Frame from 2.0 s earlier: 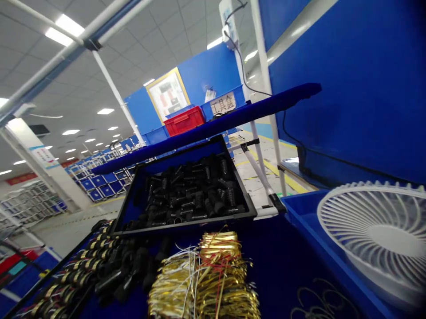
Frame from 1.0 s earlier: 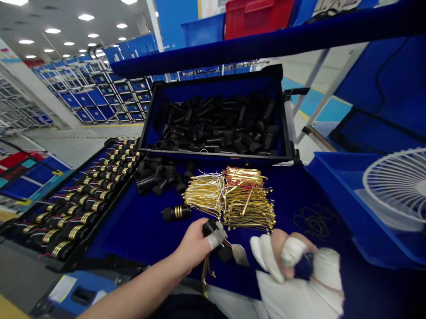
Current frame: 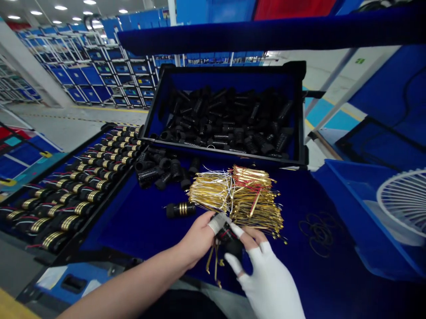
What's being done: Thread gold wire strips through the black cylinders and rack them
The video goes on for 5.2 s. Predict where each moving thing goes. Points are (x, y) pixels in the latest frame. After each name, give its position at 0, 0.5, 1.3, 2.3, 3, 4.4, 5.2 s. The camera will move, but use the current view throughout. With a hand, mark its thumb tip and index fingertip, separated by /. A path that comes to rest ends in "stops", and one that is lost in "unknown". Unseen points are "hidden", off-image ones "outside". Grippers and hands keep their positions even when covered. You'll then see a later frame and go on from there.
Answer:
black cylinder with gold strips: (228, 241) (240, 233) (232, 229) (243, 209) (273, 238) (266, 256) (275, 235)
left hand: (226, 212)/(231, 226) (267, 261)/(242, 221) (242, 209)/(229, 202) (257, 190)/(249, 191) (275, 220)/(276, 223) (257, 220)/(294, 259) (307, 255)/(276, 211)
right hand: (236, 250)/(235, 231) (263, 234)/(261, 226) (258, 223)/(244, 228) (248, 232)/(248, 205) (330, 268)/(311, 246) (296, 242)/(288, 229) (304, 259)/(301, 252)

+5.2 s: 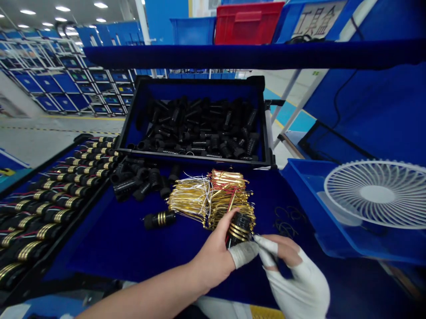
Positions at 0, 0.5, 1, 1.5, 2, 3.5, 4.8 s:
black cylinder with gold strips: (238, 232) (250, 255) (237, 238) (228, 225) (233, 241) (165, 232) (165, 232)
black cylinder: hidden hidden hidden hidden hidden (159, 176) (140, 156)
black cylinder: hidden hidden hidden hidden hidden (164, 193) (169, 180)
left hand: (261, 247)/(242, 210) (251, 245)/(248, 222) (238, 225)/(246, 234) (248, 238)/(230, 202) (229, 237)/(229, 212) (149, 180)/(149, 177) (132, 159)/(135, 161)
right hand: (264, 251)/(260, 245) (245, 262)/(244, 239) (282, 208)/(276, 204) (255, 242)/(248, 235) (229, 248)/(230, 228) unknown

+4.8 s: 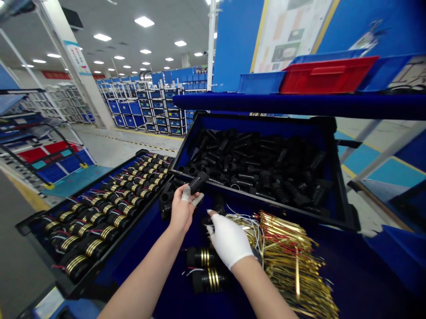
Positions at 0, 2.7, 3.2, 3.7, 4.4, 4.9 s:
black cylinder: (196, 184) hidden hidden outside outside outside

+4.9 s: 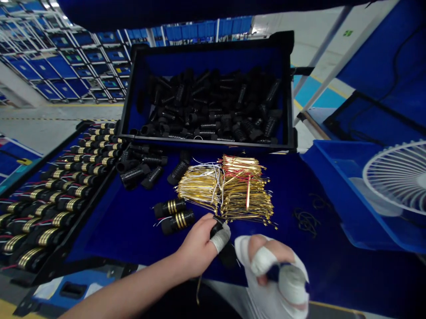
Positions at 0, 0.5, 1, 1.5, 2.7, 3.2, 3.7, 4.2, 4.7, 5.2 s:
black cylinder: (224, 244) (222, 256) (194, 238) (200, 234) (213, 242) (210, 241) (206, 240) (221, 284) (231, 279) (234, 287)
gold strip with white wire: (199, 285) (192, 259) (198, 242) (206, 219) (220, 240) (230, 238) (239, 236) (265, 294) (262, 295) (200, 314)
gold strip with black wire: hidden hidden hidden (307, 228) (227, 236) (226, 231) (241, 219) (267, 262) (262, 266) (230, 315)
left hand: (226, 232)/(221, 243) (220, 225)/(212, 238) (189, 203)/(206, 223) (195, 205)/(210, 210) (204, 221)/(221, 222) unknown
right hand: (287, 263)/(256, 270) (254, 213)/(248, 206) (234, 223)/(224, 215) (279, 231)/(282, 227) (224, 242)/(229, 250) (228, 243)/(229, 248) (264, 229)/(259, 216) (236, 284)/(233, 281) (246, 266)/(255, 282) (248, 253)/(249, 261)

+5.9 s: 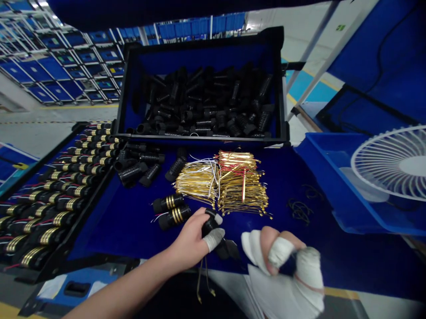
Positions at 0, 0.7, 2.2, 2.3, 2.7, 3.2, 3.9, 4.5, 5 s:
black cylinder: (217, 236) (221, 239) (196, 213) (198, 214) (200, 216) (208, 224) (223, 238) (231, 243) (216, 231)
blue-handled metal pressing tool: (250, 254) hidden hidden hidden hidden hidden hidden hidden (275, 246)
gold strip with white wire: (199, 282) hidden hidden hidden hidden (243, 222) (275, 253) (211, 284) (198, 266)
gold strip with black wire: (208, 279) hidden hidden hidden hidden (240, 205) (256, 223) (201, 271) (194, 275)
gold strip with red wire: hidden hidden (247, 200) (219, 211) (222, 215) (244, 229) (260, 231) (207, 265) (202, 261)
left hand: (224, 229)/(223, 228) (217, 216)/(213, 221) (188, 192)/(205, 199) (190, 194)/(208, 201) (222, 221)/(213, 208) (210, 211)/(216, 204) (229, 238)/(219, 210) (229, 228)/(227, 227) (231, 226)/(225, 221)
right hand: (320, 248)/(288, 274) (254, 206)/(236, 195) (257, 194)/(259, 197) (228, 210)/(233, 213) (217, 223)/(219, 223) (241, 218)/(243, 212) (236, 223)/(240, 232) (241, 226)/(244, 233) (301, 240)/(280, 258)

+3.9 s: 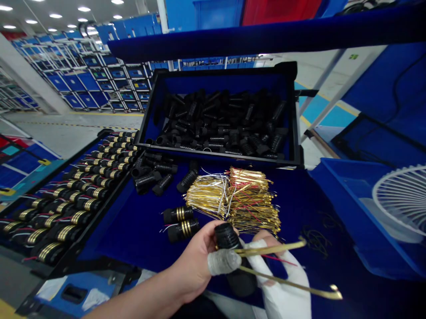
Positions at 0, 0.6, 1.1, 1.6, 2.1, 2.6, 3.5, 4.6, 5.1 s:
black cylinder: (235, 260) (242, 267) (225, 252) (224, 247) (231, 250) (233, 251) (231, 251) (245, 238) (243, 246)
blue-handled metal pressing tool: hidden hidden (289, 277) (249, 254) (269, 269) hidden hidden hidden hidden
gold strip with white wire: (290, 284) (221, 310) (205, 287) (216, 284) (214, 296) (220, 295) (219, 298) (274, 237) (271, 243)
gold strip with black wire: (270, 249) (210, 293) (201, 297) (209, 288) (204, 291) (206, 290) (200, 293) (269, 228) (266, 234)
gold strip with red wire: (273, 258) (216, 287) (210, 283) (220, 280) (224, 287) (227, 283) (227, 288) (274, 233) (268, 239)
left hand: (242, 260)/(231, 230) (240, 251)/(238, 249) (241, 249)/(234, 243) (242, 250)/(232, 246) (244, 250)/(235, 245) (241, 240)/(232, 249) (245, 252)/(236, 246) (269, 258)/(243, 218) (262, 268)/(239, 232)
right hand: (247, 246)/(251, 257) (252, 250)/(255, 258) (316, 273)/(294, 291) (282, 259)/(261, 275) (322, 274)/(286, 285) (255, 263)/(246, 261) unknown

